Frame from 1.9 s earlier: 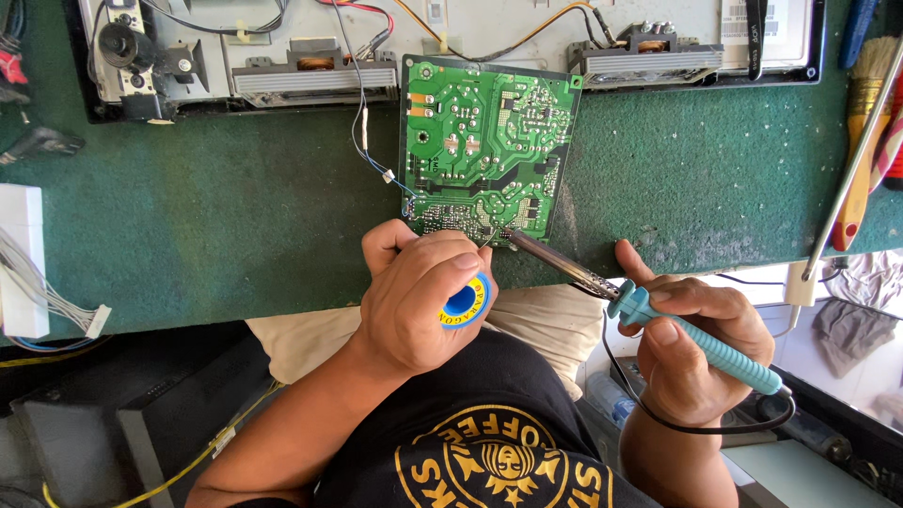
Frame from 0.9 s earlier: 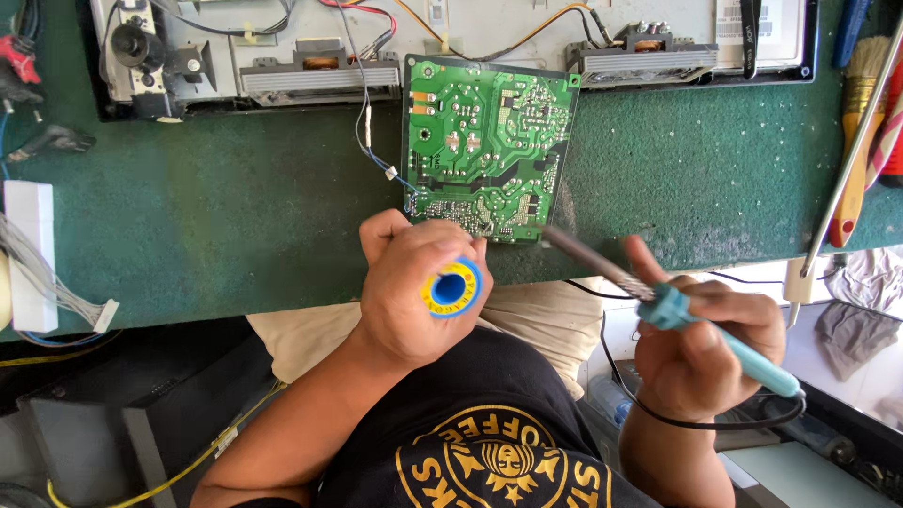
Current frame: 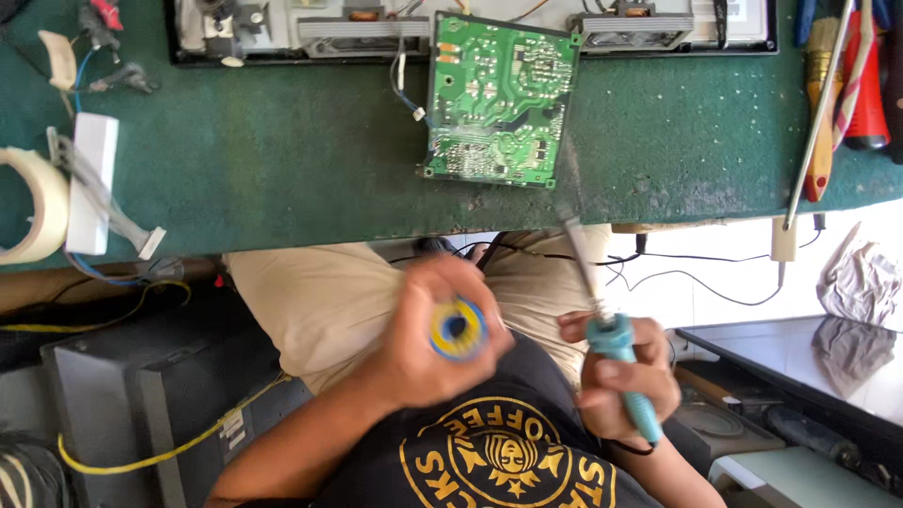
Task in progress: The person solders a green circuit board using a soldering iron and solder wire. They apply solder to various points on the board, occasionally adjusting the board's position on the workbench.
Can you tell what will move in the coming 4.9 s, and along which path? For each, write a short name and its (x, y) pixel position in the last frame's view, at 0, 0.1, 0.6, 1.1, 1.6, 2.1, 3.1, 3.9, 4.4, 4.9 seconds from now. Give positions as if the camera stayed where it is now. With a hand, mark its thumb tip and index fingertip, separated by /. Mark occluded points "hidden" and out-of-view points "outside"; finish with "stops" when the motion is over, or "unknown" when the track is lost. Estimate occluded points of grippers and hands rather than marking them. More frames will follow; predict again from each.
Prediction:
soldering iron with teal handle: (611, 339) (576, 352) (624, 319) (637, 236) (632, 226) (633, 225) (618, 234) (610, 234) (627, 234) (628, 245)
blue and yellow solder wire spool: (456, 327) (470, 360) (463, 314) (439, 221) (453, 224) (457, 223) (432, 235) (439, 234) stops
left hand: (504, 341)/(482, 301) (519, 377)/(491, 310) (506, 326)/(476, 254) (476, 200)/(457, 188) (480, 195)/(463, 178) (481, 193)/(465, 177) (466, 210)/(441, 184) (467, 205)/(450, 189) (465, 204)/(436, 182) (472, 204)/(447, 182)
right hand: (583, 396)/(602, 374) (534, 395)/(569, 390) (582, 332)/(618, 351) (657, 245)/(662, 238) (656, 234)/(660, 226) (657, 233)/(660, 225) (641, 243)/(643, 234) (634, 247)/(637, 233) (650, 245)/(653, 238) (650, 257)/(653, 247)

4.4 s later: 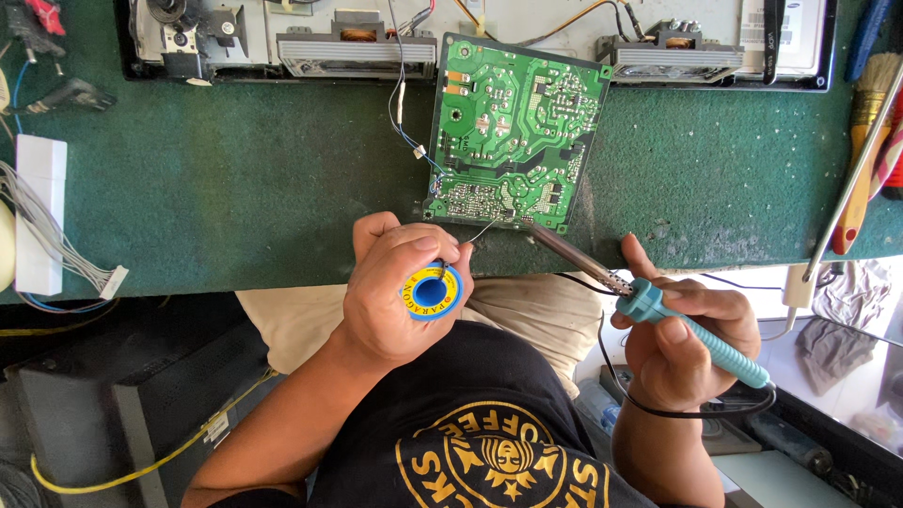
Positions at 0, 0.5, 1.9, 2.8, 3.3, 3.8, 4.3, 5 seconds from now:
soldering iron with teal handle: (645, 302) (646, 316) (627, 389) (644, 426) (703, 346) (701, 296) (698, 296) (685, 305)
blue and yellow solder wire spool: (430, 291) (435, 292) (500, 421) (479, 213) (492, 149) (504, 149) (499, 152) (499, 164)
left hand: (468, 255)/(438, 243) (476, 259)/(450, 247) (545, 428)/(541, 395) (557, 205)/(575, 113) (536, 159)/(568, 115) (537, 119)/(558, 128) (535, 143)/(550, 132) (531, 139)/(551, 143)
right hand: (670, 321)/(674, 310) (669, 335)/(673, 322) (558, 420)/(627, 426) (657, 455)/(629, 428) (720, 378)/(737, 362) (720, 323)/(734, 313) (720, 323)/(729, 312) (705, 333)/(718, 326)

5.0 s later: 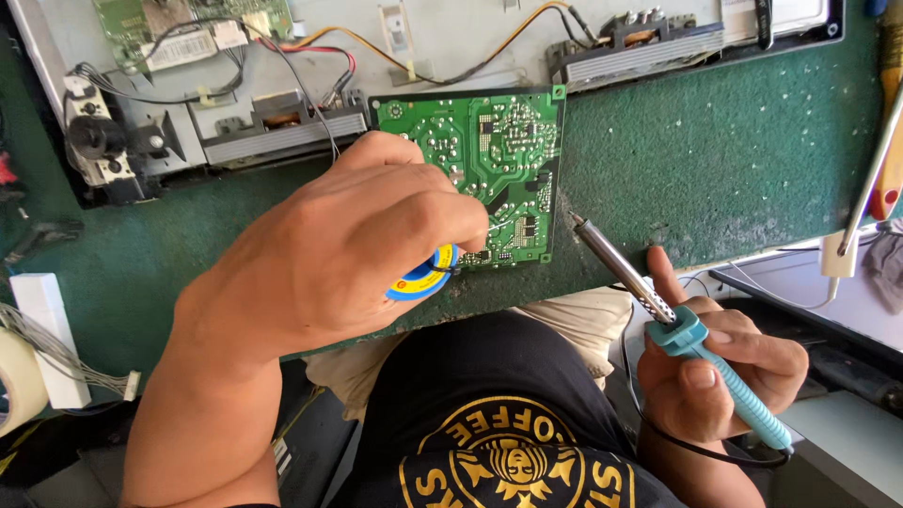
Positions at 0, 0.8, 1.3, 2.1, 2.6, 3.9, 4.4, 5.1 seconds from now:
soldering iron with teal handle: (680, 334) (640, 324) (640, 323) (641, 324) (642, 324) (641, 325) (655, 333) (622, 327)
blue and yellow solder wire spool: (420, 270) (442, 266) (445, 267) (448, 268) (452, 265) (455, 270) (438, 262) (436, 264)
left hand: (455, 227)/(471, 239) (454, 216)/(485, 235) (453, 213)/(485, 236) (461, 217)/(492, 236) (469, 215)/(496, 230) (473, 218)/(500, 235) (444, 211)/(480, 228) (420, 217)/(476, 227)
right hand: (703, 369)/(720, 354) (664, 352)/(671, 339) (663, 351)/(669, 337) (667, 351)/(673, 337) (668, 350)/(674, 339) (664, 353)/(674, 342) (685, 364)/(689, 353) (643, 362)/(652, 341)

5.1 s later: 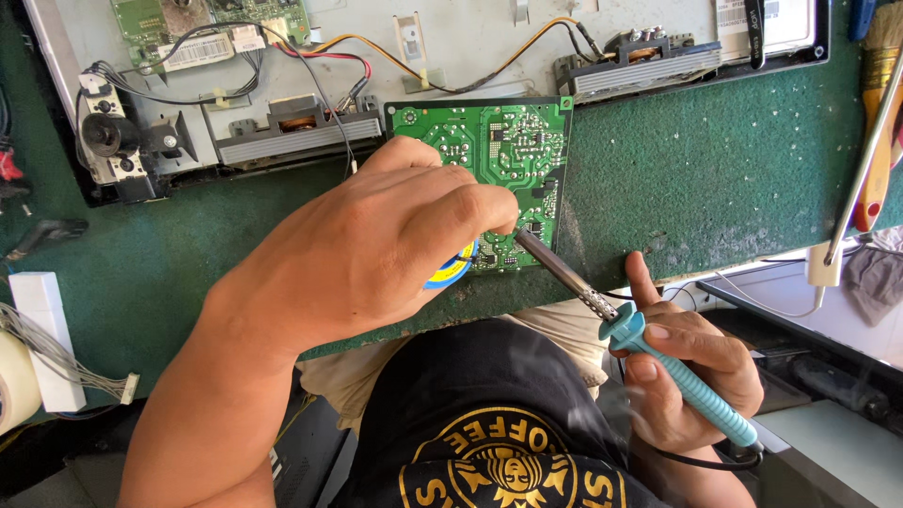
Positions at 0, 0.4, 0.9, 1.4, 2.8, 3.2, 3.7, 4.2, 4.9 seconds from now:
blue and yellow solder wire spool: (450, 264) (452, 266) (456, 265) (455, 263) (478, 268) (482, 267) (486, 266) (481, 256) (473, 246)
left hand: (433, 219)/(492, 228) (451, 212)/(497, 229) (453, 211)/(505, 224) (459, 206)/(498, 223) (496, 225)/(530, 221) (500, 223)/(534, 223) (507, 225)/(539, 221) (487, 209)/(527, 213) (480, 207)/(521, 197)
right hand: (647, 363)/(655, 343) (640, 359)/(648, 343) (638, 359)/(648, 341) (637, 360)/(647, 344) (661, 351)/(669, 337) stops

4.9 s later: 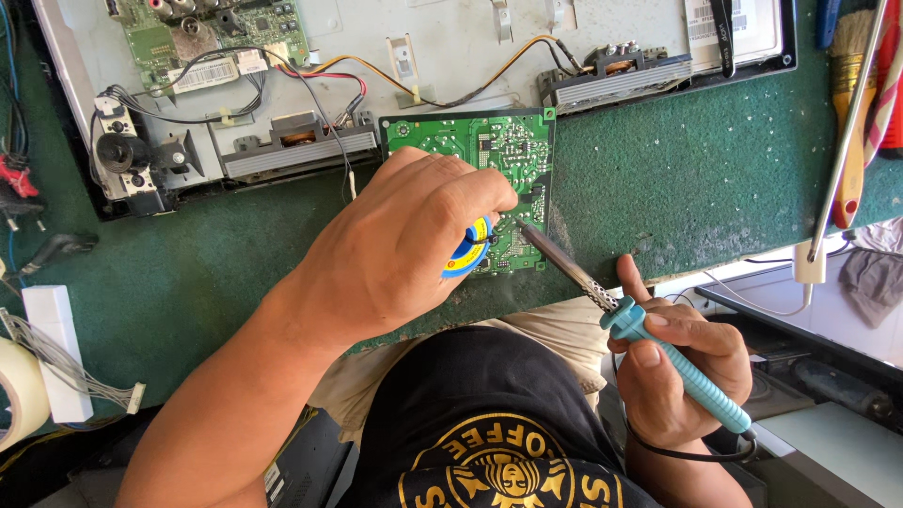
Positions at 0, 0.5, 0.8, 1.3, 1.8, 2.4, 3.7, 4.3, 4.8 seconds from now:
soldering iron with teal handle: (626, 320) (668, 383) (659, 425) (663, 359) (639, 328) (634, 324) (667, 351) (684, 357) (666, 329)
blue and yellow solder wire spool: (463, 247) (440, 218) (464, 234) (480, 246) (484, 245) (486, 247) (481, 222) (508, 224) (517, 239)
left hand: (469, 211)/(505, 199) (478, 218)/(469, 164) (509, 267)/(474, 157) (465, 269)/(530, 189) (468, 260)/(534, 202) (477, 263)/(537, 205) (474, 230)/(519, 180) (491, 243)/(522, 184) (507, 251)/(545, 217)
right hand: (649, 343)/(658, 336) (696, 423)/(707, 402) (677, 453)/(684, 435) (689, 390)/(694, 370) (663, 356)/(669, 340) (656, 351)/(663, 336) (687, 379)/(697, 364) (710, 384)/(718, 366) (689, 354)/(697, 341)

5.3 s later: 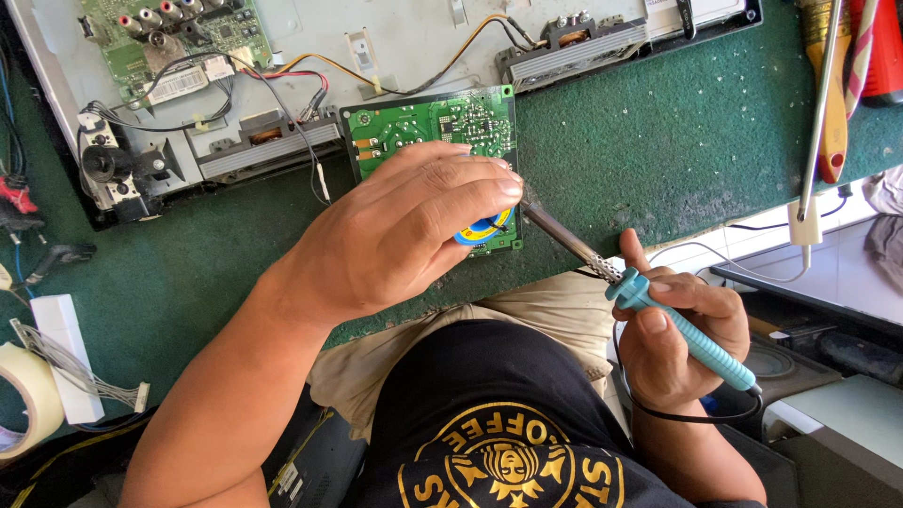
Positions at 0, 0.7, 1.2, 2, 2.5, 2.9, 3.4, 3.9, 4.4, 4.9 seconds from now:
soldering iron with teal handle: (631, 291) (627, 291) (648, 295) (646, 267) (639, 252) (636, 249) (637, 248) (637, 248) (642, 388) (538, 374)
blue and yellow solder wire spool: (483, 222) (484, 222) (464, 214) (457, 219) (457, 220) (459, 220) (460, 222) (452, 212) (402, 187) (211, 402)
left hand: (472, 218)/(503, 199) (480, 225)/(509, 203) (462, 226)/(483, 184) (442, 224)/(478, 185) (451, 229)/(481, 184) (451, 224)/(483, 184) (449, 228)/(485, 189) (448, 222)/(468, 180) (425, 210)/(402, 138) (281, 372)/(76, 430)
right hand: (656, 313)/(663, 300) (650, 311)/(657, 301) (672, 318)/(681, 307) (673, 280)/(680, 269) (666, 259)/(673, 249) (665, 256)/(671, 246) (668, 255)/(671, 243) (667, 257)/(672, 245) (675, 416)/(665, 392) (547, 384)/(550, 370)

